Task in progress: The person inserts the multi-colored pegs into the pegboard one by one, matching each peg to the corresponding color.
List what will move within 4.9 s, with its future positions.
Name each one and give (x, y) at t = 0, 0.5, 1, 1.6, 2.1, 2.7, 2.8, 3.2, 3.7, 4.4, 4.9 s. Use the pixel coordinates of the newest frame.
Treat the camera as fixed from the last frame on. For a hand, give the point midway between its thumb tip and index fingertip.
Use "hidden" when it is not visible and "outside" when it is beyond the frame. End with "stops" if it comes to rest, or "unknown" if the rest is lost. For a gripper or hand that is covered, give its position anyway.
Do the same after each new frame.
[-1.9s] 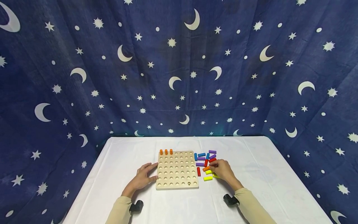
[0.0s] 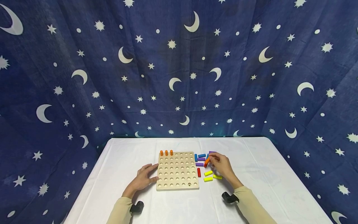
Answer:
orange peg: (208, 161) (204, 155) (196, 153) (188, 151) (182, 151) (178, 150) stops
right hand: (211, 157) (205, 153) (197, 152) (188, 152) (183, 151) (178, 151) (177, 151) (176, 152) (177, 153) (180, 151) (185, 150)

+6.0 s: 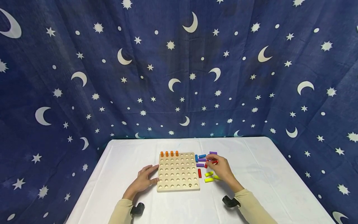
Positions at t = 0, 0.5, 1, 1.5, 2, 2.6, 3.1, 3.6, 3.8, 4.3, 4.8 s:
red peg: (218, 163) (218, 163) (218, 163) (218, 163) (219, 163) (217, 160) (207, 161) (197, 159) (191, 160) (183, 159) (176, 157)
right hand: (208, 161) (219, 161) (221, 162) (222, 164) (223, 163) (219, 159) (209, 160) (199, 158) (192, 160) (183, 158) (177, 156)

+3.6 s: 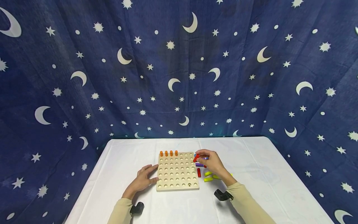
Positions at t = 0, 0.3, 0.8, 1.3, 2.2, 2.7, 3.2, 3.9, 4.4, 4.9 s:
red peg: (196, 158) (190, 160) (183, 159) (175, 157) (164, 156) (162, 156) stops
right hand: (198, 158) (192, 159) (183, 158) (176, 156) (165, 156) (162, 157) (161, 158) (165, 156) (170, 156) (177, 155)

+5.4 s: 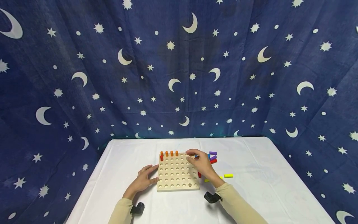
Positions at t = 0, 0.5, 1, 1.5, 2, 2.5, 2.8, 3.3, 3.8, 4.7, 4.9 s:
red peg: (214, 161) (214, 161) (214, 161) (214, 161) (214, 161) (213, 161) (213, 161) (214, 161) (216, 160) (208, 155) (205, 154)
right hand: (187, 156) (198, 157) (208, 158) (216, 158) (217, 161) (217, 162) (218, 163) (218, 162) (219, 160) (211, 153) (208, 153)

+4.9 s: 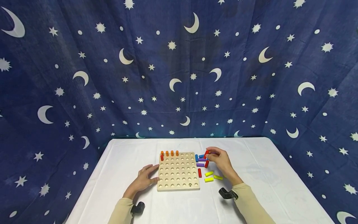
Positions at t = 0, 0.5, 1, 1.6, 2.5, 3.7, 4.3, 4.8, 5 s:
red peg: (206, 154) (196, 155) (187, 159) (177, 161) (170, 157) (167, 157) stops
right hand: (208, 153) (197, 155) (188, 159) (179, 161) (170, 157) (168, 157) (169, 157) (173, 158) (177, 158)

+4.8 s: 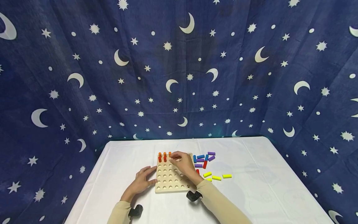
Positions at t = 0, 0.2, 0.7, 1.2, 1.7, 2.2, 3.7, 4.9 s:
red peg: (205, 165) (205, 165) (205, 165) (205, 165) (205, 165) (205, 164) (200, 161) (180, 158)
right hand: (171, 159) (174, 160) (185, 161) (197, 160) (206, 162) (207, 164) (201, 163) (180, 158)

